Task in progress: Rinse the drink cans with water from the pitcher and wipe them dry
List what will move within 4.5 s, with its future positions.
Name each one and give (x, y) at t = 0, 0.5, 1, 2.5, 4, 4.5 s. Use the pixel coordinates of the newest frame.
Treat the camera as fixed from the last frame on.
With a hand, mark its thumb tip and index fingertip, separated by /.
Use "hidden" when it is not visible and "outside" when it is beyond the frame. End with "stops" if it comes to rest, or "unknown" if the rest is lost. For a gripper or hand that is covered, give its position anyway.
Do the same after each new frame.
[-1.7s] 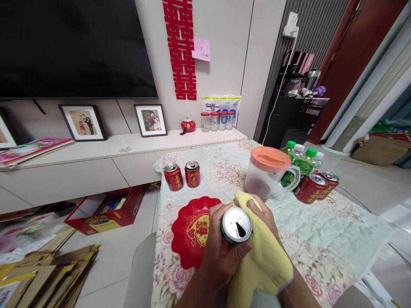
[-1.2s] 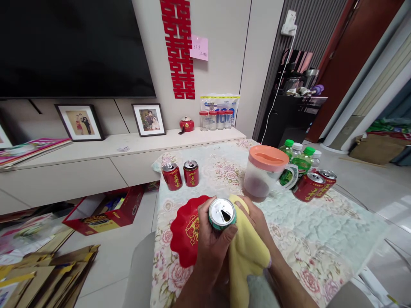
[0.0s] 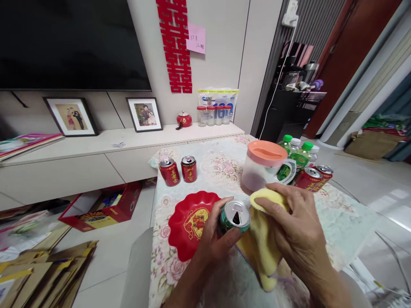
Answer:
green drink can: (234, 218) (235, 227) (241, 228) (236, 221) (230, 217) (231, 215)
yellow cloth: (264, 238) (261, 242) (268, 243) (262, 245) (253, 246) (260, 236)
left hand: (241, 228)/(234, 201) (249, 238)/(242, 206) (246, 239)/(247, 210) (244, 232)/(236, 205) (244, 230)/(233, 205) (246, 230)/(228, 200)
right hand: (274, 209)/(256, 202) (255, 219)/(241, 216) (266, 209)/(251, 209) (269, 219)/(257, 215) (245, 230)/(238, 237) (266, 205)/(255, 200)

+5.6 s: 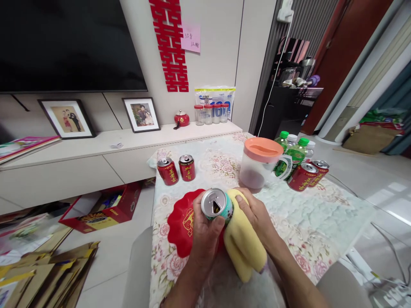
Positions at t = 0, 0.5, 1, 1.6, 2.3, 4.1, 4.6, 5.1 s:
green drink can: (216, 206) (220, 208) (215, 206) (215, 205) (276, 204) (337, 181) (331, 183) (324, 186)
yellow cloth: (243, 235) (251, 238) (249, 239) (249, 233) (253, 223) stops
left hand: (219, 215)/(208, 195) (226, 213)/(214, 191) (213, 208)/(209, 191) (221, 206)/(208, 191) (258, 242)/(238, 204) unknown
right hand: (237, 194)/(230, 196) (247, 198)/(240, 191) (240, 200)/(234, 192) (251, 198)/(244, 193) (263, 212)/(278, 172) (319, 188)/(355, 181) unknown

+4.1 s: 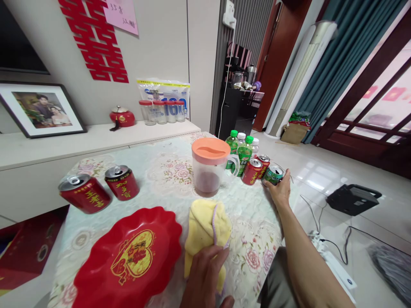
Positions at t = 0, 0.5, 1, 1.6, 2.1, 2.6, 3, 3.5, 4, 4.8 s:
yellow cloth: (207, 233) (207, 233) (207, 233) (207, 233) (207, 233) (207, 233) (207, 233) (206, 247) (208, 243) (208, 243)
red drink can: (85, 193) (85, 193) (85, 193) (85, 193) (64, 196) (106, 214) (138, 228) (137, 229) (137, 229) (149, 215)
red scalloped plate: (130, 259) (130, 259) (130, 259) (130, 259) (130, 259) (130, 259) (130, 259) (130, 259) (130, 259) (152, 243)

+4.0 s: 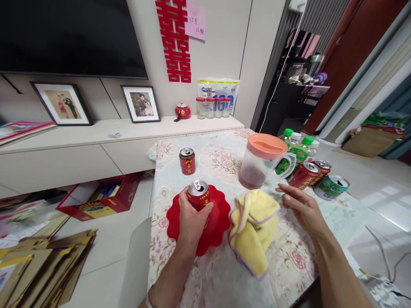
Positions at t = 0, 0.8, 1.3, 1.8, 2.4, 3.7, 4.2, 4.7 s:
red drink can: (198, 196) (205, 189) (210, 185) (214, 185) (216, 186) (217, 186) stops
red scalloped plate: (199, 220) (207, 210) (213, 198) stops
left hand: (209, 201)/(192, 187) (213, 196)/(199, 182) (218, 191)/(204, 176) (220, 192)/(207, 176) (219, 192)/(208, 177) (218, 194)/(207, 179) (221, 194)/(208, 179) (222, 195)/(209, 180)
right hand: (283, 196)/(279, 188) (235, 224)/(232, 232) (235, 218)/(228, 221) unknown

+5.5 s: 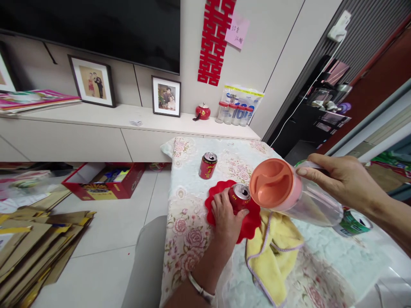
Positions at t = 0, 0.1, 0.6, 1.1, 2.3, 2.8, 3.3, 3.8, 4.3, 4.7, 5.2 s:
right hand: (298, 170)/(318, 180) (297, 170)/(317, 179) (293, 171)/(313, 178) (291, 172)/(311, 178) (293, 170)/(313, 177) (292, 170)/(311, 178) stops

